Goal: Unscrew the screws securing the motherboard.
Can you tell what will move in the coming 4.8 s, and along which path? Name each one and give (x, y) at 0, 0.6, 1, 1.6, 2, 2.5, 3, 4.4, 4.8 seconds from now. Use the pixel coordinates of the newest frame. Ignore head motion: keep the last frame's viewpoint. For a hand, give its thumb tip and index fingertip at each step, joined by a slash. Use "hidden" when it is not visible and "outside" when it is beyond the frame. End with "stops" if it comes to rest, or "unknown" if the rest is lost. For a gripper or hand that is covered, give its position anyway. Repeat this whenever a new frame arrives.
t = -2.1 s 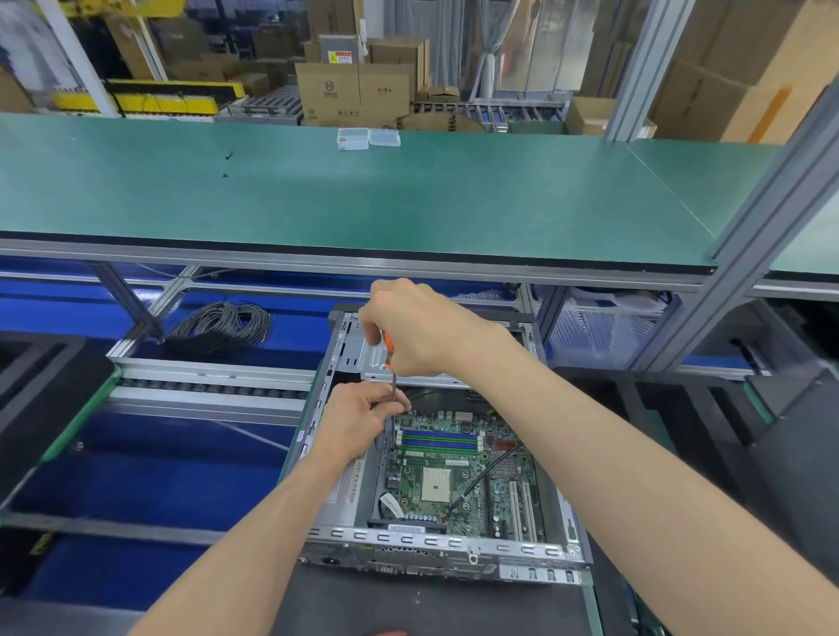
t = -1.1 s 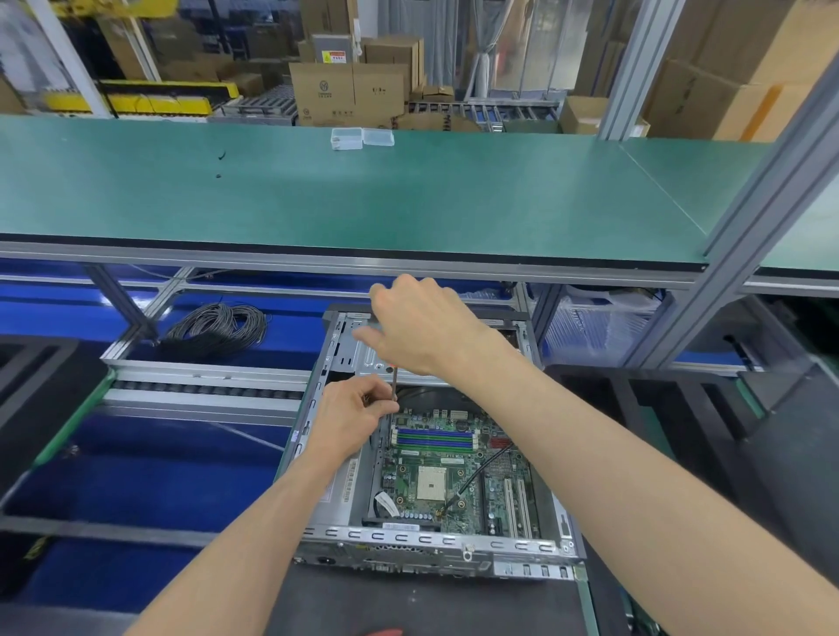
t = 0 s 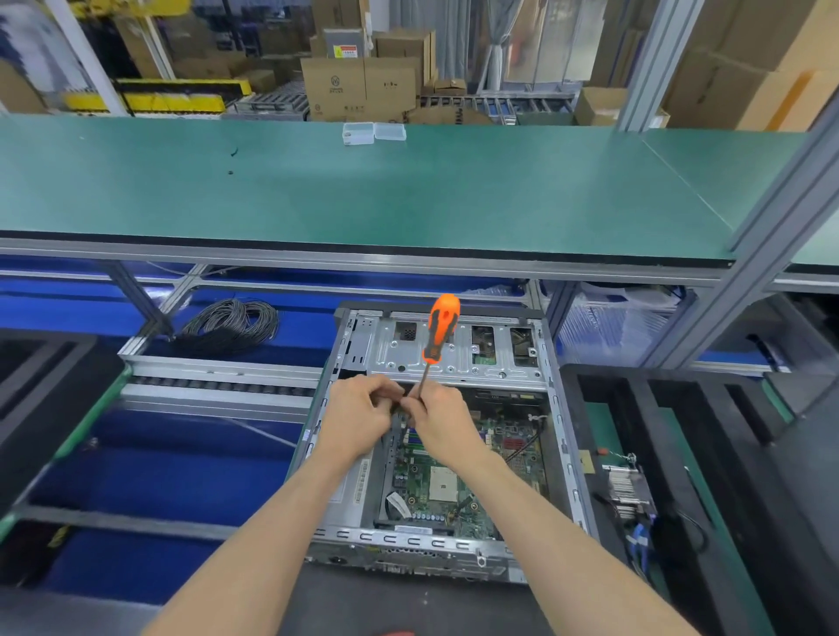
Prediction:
orange and grey screwdriver: (434, 351) (507, 314) (537, 309) (521, 315) (526, 365) (524, 353) (529, 355) (520, 358) (513, 341)
left hand: (382, 402)/(402, 397) (419, 415)/(426, 405) (465, 438)/(462, 438) (493, 419)/(501, 429) (503, 430)/(498, 426) (514, 436)/(507, 430) (515, 439)/(505, 431) (508, 437)/(500, 433) (508, 438)/(499, 430)
right hand: (405, 395)/(409, 408) (461, 377)/(455, 397) (483, 372)/(479, 394) (494, 378)/(495, 398) (502, 356)/(526, 349) (504, 335)/(548, 365) (502, 336)/(554, 363) (495, 342)/(546, 368) (503, 321)/(525, 299)

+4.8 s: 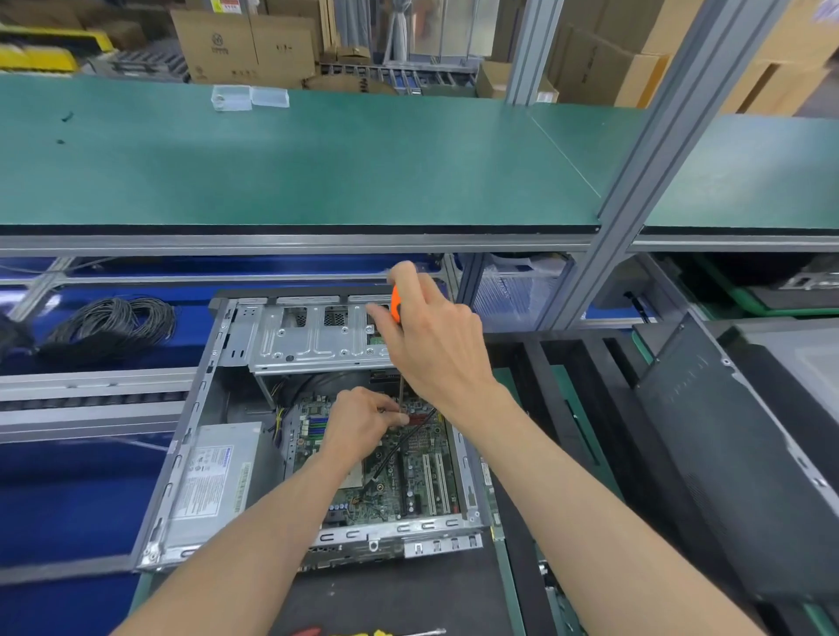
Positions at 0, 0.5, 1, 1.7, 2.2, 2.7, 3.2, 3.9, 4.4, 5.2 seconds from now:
orange and grey screwdriver: (397, 319) (401, 315) (393, 320) (401, 346) (401, 351) (398, 347) (387, 328) (407, 357) (395, 332) (391, 328)
left hand: (408, 415)/(399, 409) (405, 409)/(406, 411) (403, 411)/(401, 409) (407, 408)/(399, 405) (410, 408)/(399, 408) (403, 404)/(406, 403) (404, 397)/(406, 397) (404, 398)/(405, 395) (403, 396)/(411, 397) (405, 393)/(410, 390)
right hand: (370, 299)/(393, 274) (380, 308)/(395, 299) (381, 323)/(383, 320) (385, 294)/(395, 294) (383, 299)/(391, 292) (372, 294)/(392, 296) (379, 333)/(364, 309) (374, 316)/(397, 295) (408, 326)/(389, 340) (385, 328)/(375, 303)

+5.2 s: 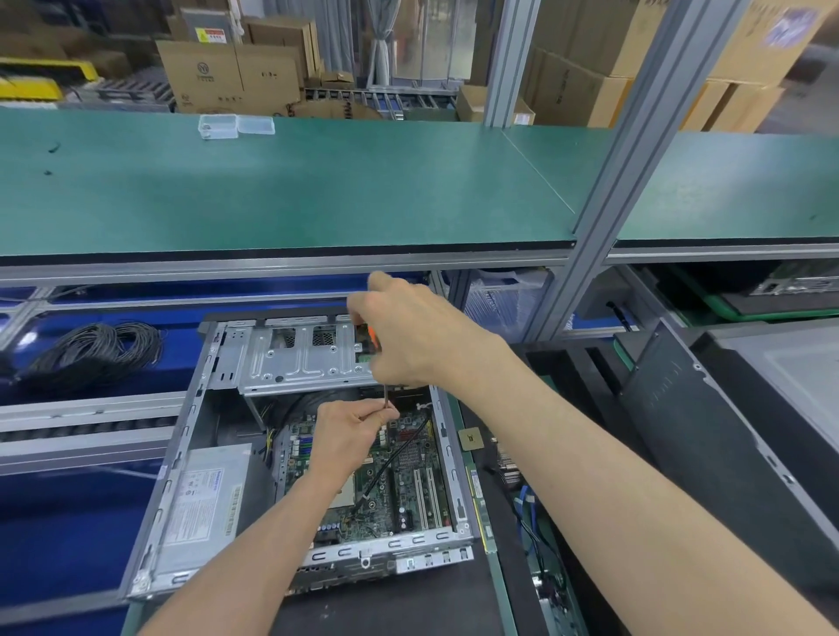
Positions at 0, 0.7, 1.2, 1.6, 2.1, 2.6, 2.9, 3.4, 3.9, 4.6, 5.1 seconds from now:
orange and grey screwdriver: (378, 346) (384, 343) (412, 351) (429, 327) (415, 336) (435, 302) (421, 341) (433, 345) (431, 348) (431, 350) (430, 338)
thin black cable: (380, 472) (380, 472) (380, 472) (380, 472) (380, 472) (388, 446) (379, 438) (389, 433) (388, 435) (387, 430) hidden
left hand: (393, 409)/(398, 405) (401, 414)/(397, 413) (364, 452)/(372, 440) (395, 447)/(385, 443) (356, 422)/(371, 421) (377, 449)/(389, 440) (366, 447)/(380, 432) (378, 446)/(393, 435) (382, 445)/(395, 438) (391, 434)/(402, 434) (436, 339)/(437, 335)
right hand: (371, 347)/(360, 322) (361, 349)/(387, 347) (388, 388)/(394, 409) (397, 373)/(402, 397) (403, 342)/(419, 366) (422, 307)/(427, 336) (414, 349)/(424, 367) (424, 350)/(425, 369) (423, 353)/(425, 368) (420, 355)/(428, 373) (427, 363)/(428, 382)

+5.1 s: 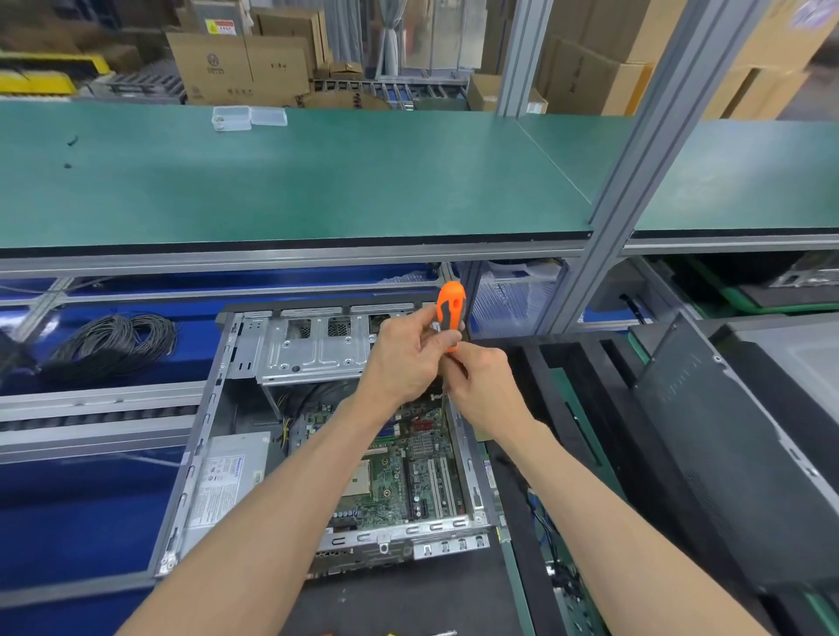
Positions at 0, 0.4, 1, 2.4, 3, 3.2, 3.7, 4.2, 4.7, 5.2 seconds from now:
orange and grey screwdriver: (447, 328) (453, 306) (450, 350) (437, 380) (432, 370) (415, 345) (420, 345) (422, 343) (428, 350) (434, 348)
left hand: (454, 329)/(454, 325) (439, 338)/(440, 351) (456, 373)/(458, 377) (441, 395)/(445, 402) (441, 397)/(443, 399) (437, 403)/(441, 405) (440, 405)/(443, 408) (441, 406)/(440, 417) (443, 409)/(433, 423) (442, 410)/(437, 415)
right hand: (443, 353)/(445, 372) (418, 293)/(436, 283) (420, 297)/(451, 291) (403, 342)/(415, 317) (395, 315)/(411, 305) (423, 343)/(407, 347) (431, 346)/(405, 352) (437, 348)/(413, 358) (431, 359)/(419, 347) (427, 348)/(428, 329)

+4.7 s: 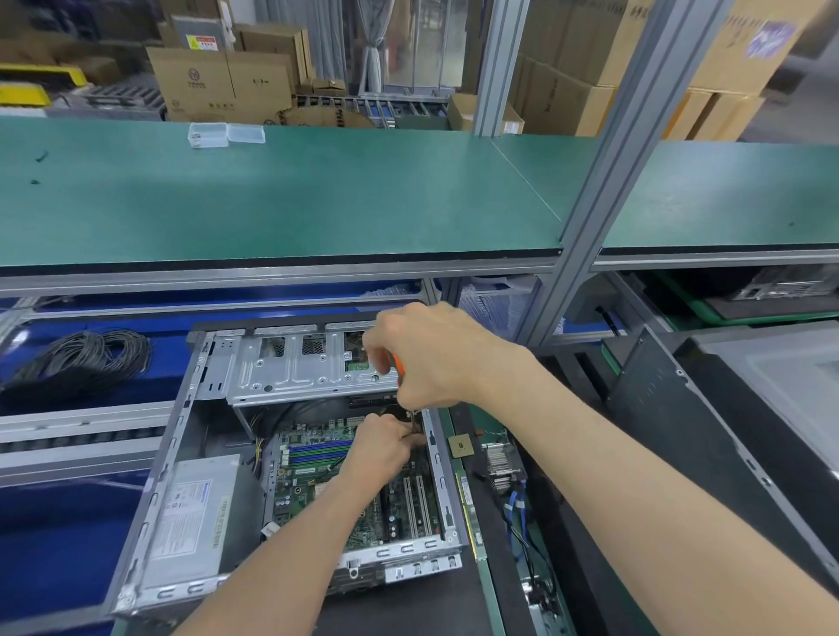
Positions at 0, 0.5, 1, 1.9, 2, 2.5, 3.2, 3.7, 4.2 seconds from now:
orange and grey screwdriver: (400, 368) (402, 368) (399, 357) (406, 354) (416, 379) (414, 384) (407, 346) (416, 363) (415, 354)
left hand: (418, 426)/(408, 441) (417, 428)/(412, 433) (418, 441)/(416, 435) (412, 451)/(403, 450) (412, 450)/(404, 450) (414, 449)/(404, 440) (413, 447)/(401, 444) (411, 445)/(406, 445) (402, 443)/(407, 437)
right hand: (399, 379)/(387, 368) (395, 369)/(396, 350) (398, 367)/(384, 354) (406, 362)/(397, 355) (382, 340)/(411, 321) (377, 344)/(402, 330) (403, 350)/(395, 330) (414, 391)/(416, 407) (411, 383)/(421, 403)

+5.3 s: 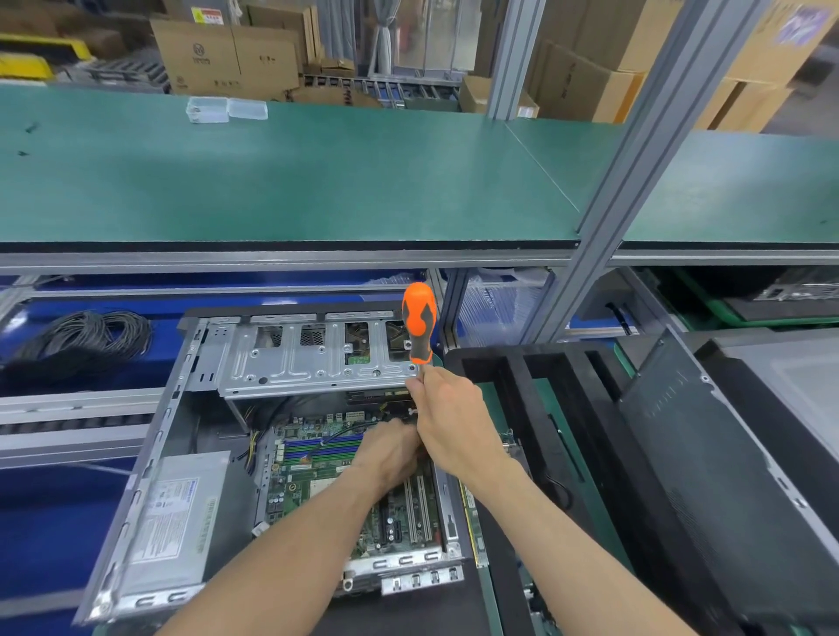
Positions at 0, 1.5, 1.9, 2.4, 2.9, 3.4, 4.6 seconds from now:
orange and grey screwdriver: (421, 355) (435, 348) (430, 331) (424, 331) (420, 331) (451, 287) (391, 362)
left hand: (405, 443)/(409, 436) (389, 447)/(395, 433) (405, 450)/(395, 443) (354, 423)/(340, 430) (343, 444)/(359, 402) (367, 441)/(380, 391) (330, 465)/(327, 463)
right hand: (412, 376)/(419, 396) (416, 369)/(426, 393) (405, 357)/(412, 380) (399, 358)/(409, 387) (399, 358)/(409, 391) (423, 327)/(426, 359) (364, 385)/(362, 403)

